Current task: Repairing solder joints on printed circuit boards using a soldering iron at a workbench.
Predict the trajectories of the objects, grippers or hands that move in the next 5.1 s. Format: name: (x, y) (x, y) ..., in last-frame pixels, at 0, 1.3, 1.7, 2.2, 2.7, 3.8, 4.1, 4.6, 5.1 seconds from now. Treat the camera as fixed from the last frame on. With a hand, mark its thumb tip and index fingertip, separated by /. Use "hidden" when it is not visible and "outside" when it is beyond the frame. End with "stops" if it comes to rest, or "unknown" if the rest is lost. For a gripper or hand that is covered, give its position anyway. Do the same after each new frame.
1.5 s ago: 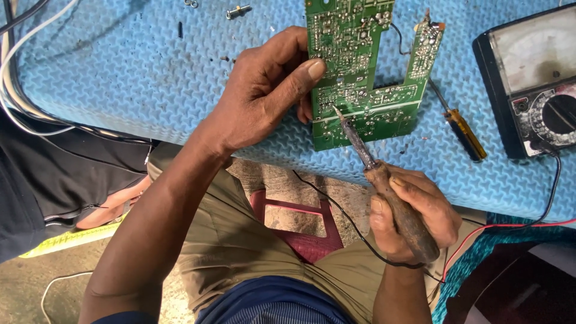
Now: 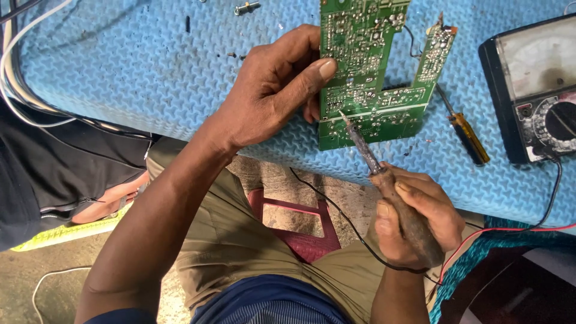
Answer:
notched green and brown circuit board: (371, 72) (371, 72) (370, 73) (372, 72) (372, 73) (364, 98) (350, 95) (402, 116) (425, 70)
wooden-handled soldering iron: (389, 187) (386, 184) (382, 185) (389, 187) (385, 185) (432, 211) (449, 211) (468, 214) (463, 235)
left hand: (326, 76)/(346, 53) (326, 77)/(347, 53) (329, 73)/(348, 53) (327, 75)/(347, 52) (328, 75)/(347, 51) (311, 100)/(336, 69) (299, 96)/(308, 18) (364, 113)/(370, 103) (363, 104)/(356, 89)
right hand: (382, 208)/(403, 191) (380, 211)/(400, 191) (374, 205)/(393, 193) (382, 214)/(401, 196) (378, 210)/(397, 192) (434, 232)/(445, 209) (447, 234)/(455, 205) (470, 235)/(481, 209) (464, 268)/(474, 238)

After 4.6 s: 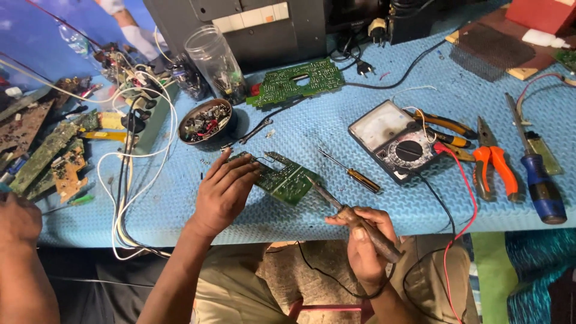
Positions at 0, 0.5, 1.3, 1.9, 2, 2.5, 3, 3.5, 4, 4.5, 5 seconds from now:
notched green and brown circuit board: (275, 176) (291, 156) (309, 173) (307, 175) (307, 176) (310, 179) (308, 178) (310, 183) (303, 188) (298, 151) (296, 97)
wooden-handled soldering iron: (350, 217) (344, 228) (331, 217) (335, 222) (336, 223) (340, 217) (326, 224) (406, 208) (392, 198) (376, 148) (343, 63)
left hand: (253, 180)/(257, 176) (267, 179)/(266, 174) (282, 188)/(285, 183) (283, 192)/(284, 184) (283, 192)/(283, 184) (281, 191)/(286, 184) (282, 188)/(287, 177) (282, 191)/(285, 180) (284, 194)/(285, 179) (274, 158)/(275, 144) (278, 105)/(285, 95)
right hand: (358, 230)/(357, 212) (351, 247)/(355, 229) (330, 232)/(339, 218) (335, 236)/(345, 223) (335, 235)/(345, 222) (347, 233)/(351, 215) (322, 237)/(331, 225) (409, 218)/(398, 210) (367, 221)/(395, 204) (355, 170)/(375, 151) (330, 88)/(335, 65)

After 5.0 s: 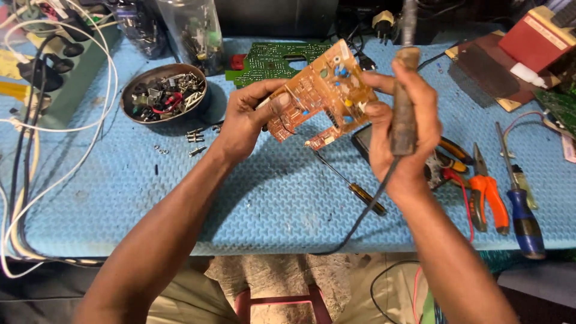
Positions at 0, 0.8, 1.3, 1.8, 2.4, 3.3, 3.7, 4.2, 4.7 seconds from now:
notched green and brown circuit board: (320, 96) (307, 110) (309, 118) stops
wooden-handled soldering iron: (406, 70) (357, 85) (357, 94) (365, 88) (366, 79) (360, 90) stops
left hand: (288, 100)/(294, 86) (286, 106)/(290, 98) (284, 106)/(289, 98) (282, 104)/(284, 97) (277, 104)/(285, 98) (275, 99)/(278, 95) stops
right hand: (375, 97)/(395, 70) (337, 104)/(347, 85) (337, 116)/(346, 99) (352, 110)/(360, 88) (355, 104)/(360, 83) (347, 105)/(352, 91) stops

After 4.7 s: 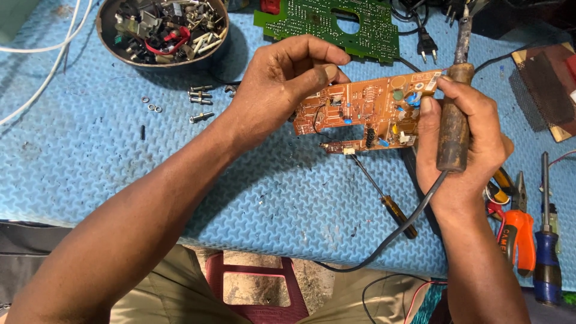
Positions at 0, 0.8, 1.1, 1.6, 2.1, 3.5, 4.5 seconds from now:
left hand: (335, 69)/(344, 62) (334, 69)/(344, 64) (331, 67)/(342, 61) (324, 62)/(337, 57) (323, 62)/(336, 56) (332, 88)/(335, 63) (330, 85)/(331, 64)

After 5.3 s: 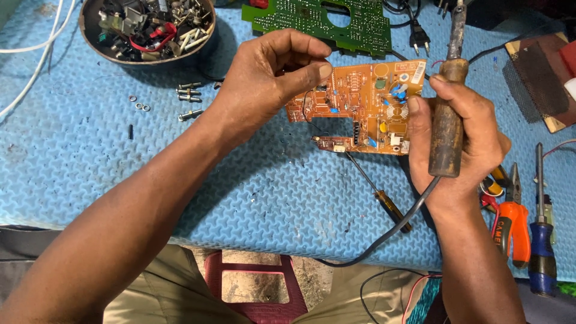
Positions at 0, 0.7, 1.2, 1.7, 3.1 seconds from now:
wooden-handled soldering iron: (453, 82) (449, 89) (446, 90) stops
left hand: (326, 72)/(327, 57) (346, 83)/(333, 73) (347, 97)/(338, 80) (339, 68)/(330, 89) (341, 94)/(337, 85)
right hand: (416, 102)/(440, 86) (412, 113)/(436, 98) (412, 112)/(434, 101) (409, 116)/(434, 103) (409, 116)/(432, 105)

